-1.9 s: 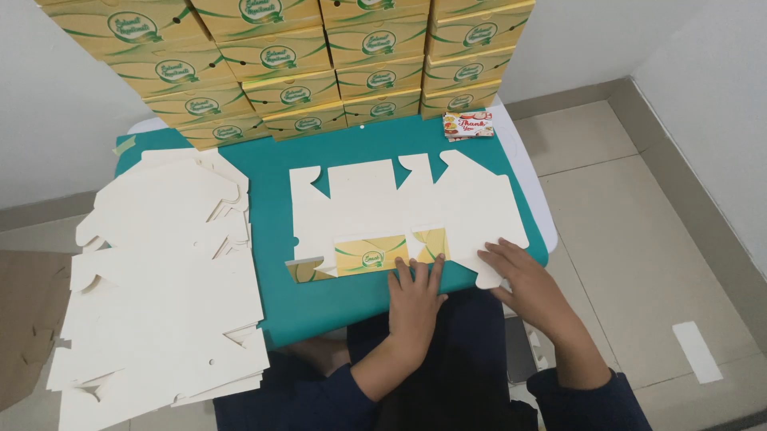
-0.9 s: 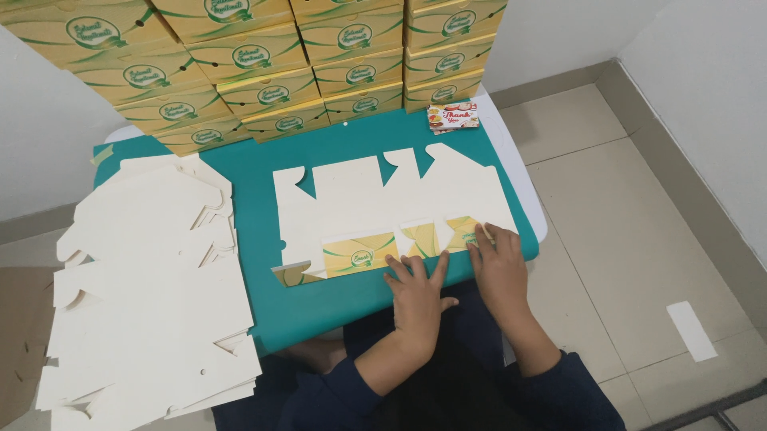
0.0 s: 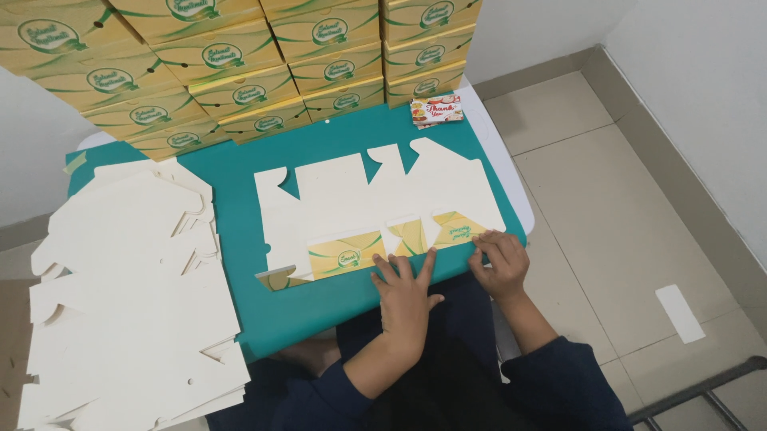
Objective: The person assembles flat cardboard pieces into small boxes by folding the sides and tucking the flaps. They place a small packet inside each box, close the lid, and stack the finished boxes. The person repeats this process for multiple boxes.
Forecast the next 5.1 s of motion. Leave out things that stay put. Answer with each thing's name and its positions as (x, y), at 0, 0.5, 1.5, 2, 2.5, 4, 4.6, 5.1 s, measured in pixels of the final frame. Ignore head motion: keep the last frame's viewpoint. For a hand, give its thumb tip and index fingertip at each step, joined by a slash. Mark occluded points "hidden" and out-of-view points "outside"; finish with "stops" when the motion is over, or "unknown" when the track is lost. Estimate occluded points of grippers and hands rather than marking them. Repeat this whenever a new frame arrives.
yellow and white cardboard snack box: (378, 210) (379, 214) (368, 233) (367, 224) (366, 218) (395, 240) stops
left hand: (441, 298)/(432, 246) (427, 311)/(406, 259) (353, 334)/(358, 322) (360, 338)/(360, 332) (352, 337)/(350, 335) (293, 308)/(286, 294) (315, 308)/(297, 293) (339, 318)/(305, 301)
right hand: (482, 244)/(474, 240) (510, 218)/(496, 204) (371, 344)/(372, 341) (368, 331)/(363, 328) (373, 328)/(365, 324) (324, 288)/(301, 272) (335, 298)/(326, 289) (403, 306)/(379, 281)

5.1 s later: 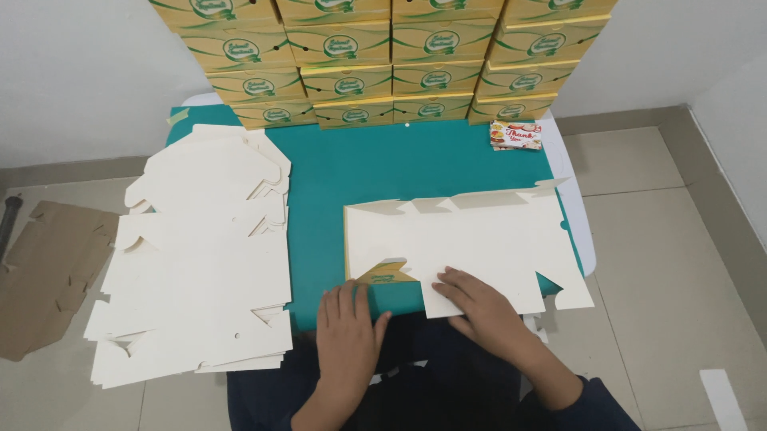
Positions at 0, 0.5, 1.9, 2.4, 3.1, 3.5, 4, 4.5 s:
yellow and white cardboard snack box: (460, 248) (462, 244) (461, 244) (460, 240) (457, 238) (457, 236) (443, 233) (411, 222)
left hand: (389, 311)/(362, 286) (436, 318)/(423, 274) (435, 311)/(423, 274) (436, 311)/(422, 275) (435, 312)/(422, 274) (434, 312)/(423, 273) (424, 307)/(409, 272) (396, 300)/(374, 259)
right hand: (451, 315)/(435, 285) (433, 281)/(429, 266) (481, 321)/(465, 282) (495, 260)/(504, 230) (466, 288)/(463, 272) (475, 287)/(467, 271) (557, 304)/(553, 272) (517, 259)/(516, 252)

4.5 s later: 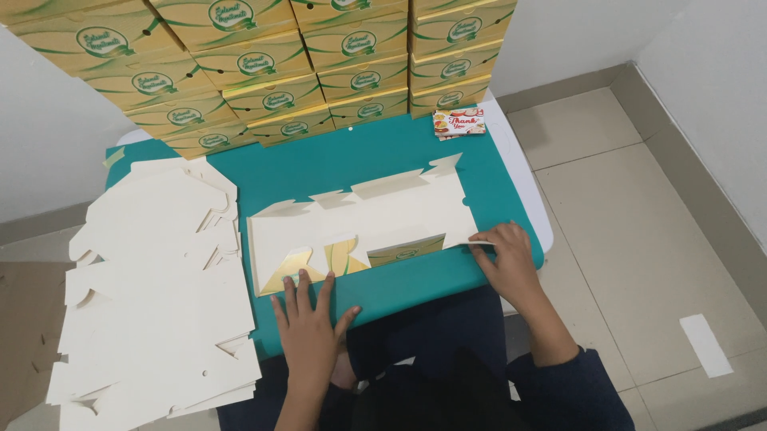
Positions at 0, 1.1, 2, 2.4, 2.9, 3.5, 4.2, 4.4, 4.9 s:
yellow and white cardboard snack box: (362, 229) (356, 228) (351, 211) stops
left hand: (359, 310)/(330, 273) (382, 295)/(362, 273) (404, 225)/(413, 209) (403, 225)/(410, 212) (408, 229)/(410, 216) (410, 229)/(409, 226) (335, 254)/(317, 237) (349, 263)/(343, 261) (379, 236)/(380, 234)
right hand: (473, 248)/(471, 241) (480, 244)/(476, 232) (429, 219)/(430, 209) (435, 214)/(435, 208) (426, 220)/(427, 214) (431, 226)/(419, 211) (430, 228)/(425, 221) stops

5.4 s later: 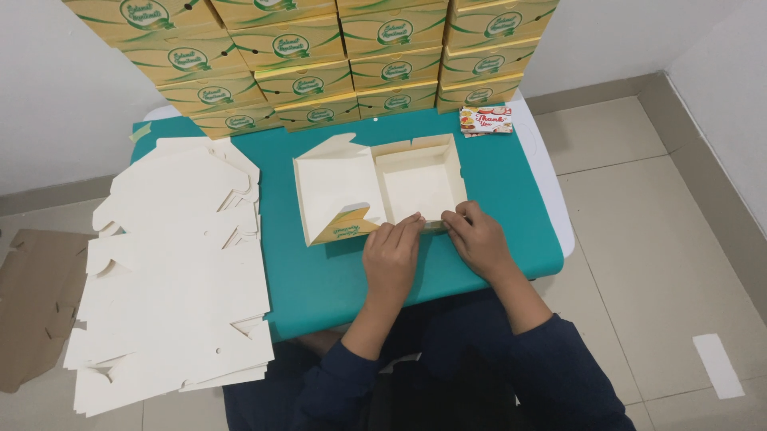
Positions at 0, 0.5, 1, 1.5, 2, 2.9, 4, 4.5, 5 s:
yellow and white cardboard snack box: (379, 192) (381, 189) (404, 183) (420, 169) (432, 175) (424, 172) (429, 174) (430, 173) (398, 205)
left hand: (419, 226)/(423, 222) (423, 230)/(423, 228) (369, 229)/(361, 205) (401, 236)/(403, 228) (393, 226)/(395, 215) (377, 226)/(375, 223) (390, 231)/(393, 227) (391, 227)/(395, 223) (305, 211)/(306, 199)
right hand: (446, 222)/(443, 218) (459, 221)/(449, 205) (480, 216)/(461, 226) (417, 231)/(413, 217) (433, 218)/(426, 210) (408, 232)/(408, 222) (419, 225)/(406, 213) (418, 225)/(405, 210) (427, 234)/(428, 241)

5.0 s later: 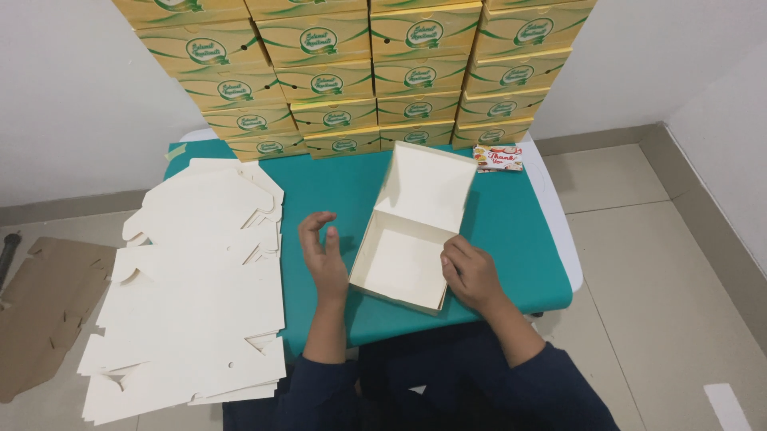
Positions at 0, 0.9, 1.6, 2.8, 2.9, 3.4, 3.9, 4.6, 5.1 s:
yellow and white cardboard snack box: (415, 227) (394, 208) (405, 208) (417, 231) (420, 230) (414, 223) (415, 227) stops
small Thank You card: (499, 158) (496, 153) (502, 150) (410, 244) stops
left hand: (329, 228)/(330, 217) (350, 226)/(353, 206) (361, 220)/(362, 202) (356, 226)/(361, 196) (356, 226)/(359, 196) (382, 229)/(359, 191) (377, 224)/(358, 200) (369, 227)/(360, 201) (369, 230)/(362, 202)
right hand: (442, 257)/(442, 264) (505, 170)/(499, 158) (508, 156)/(503, 151) (451, 218)/(453, 176) (452, 219)/(456, 179) (451, 220)/(457, 184) (460, 217)/(458, 186) (465, 218)/(458, 187) (464, 222)/(458, 188)

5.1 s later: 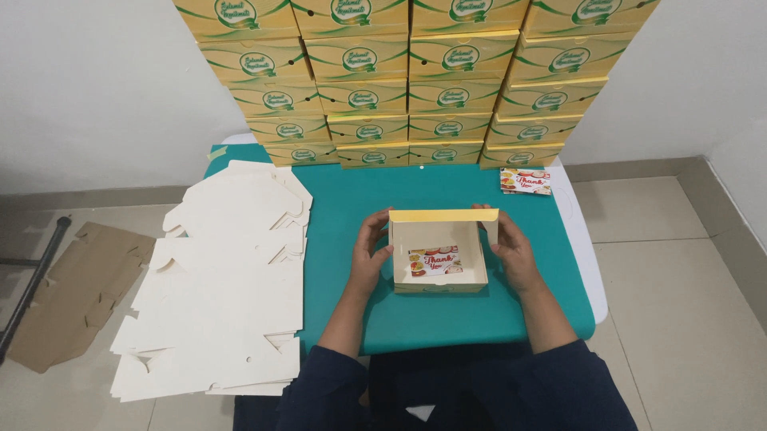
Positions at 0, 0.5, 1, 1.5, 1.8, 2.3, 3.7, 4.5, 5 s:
yellow and white cardboard snack box: (441, 249) (440, 249) (442, 250) (439, 235) (439, 233) (439, 230) (429, 242) (395, 212) hidden
left hand: (394, 243)/(389, 216) (396, 248)/(391, 217) (396, 248)/(391, 217) (393, 242)/(393, 211) (392, 250)/(403, 227) (405, 254)/(408, 234) (396, 251)/(379, 222) (390, 324)/(366, 290) (387, 323)/(376, 300)
right hand: (488, 244)/(485, 210) (480, 246)/(482, 210) (481, 247)/(483, 207) (484, 239)/(480, 208) (495, 230)/(478, 211) (473, 245)/(475, 216) (458, 272)/(468, 229) (411, 260)/(399, 238) unknown

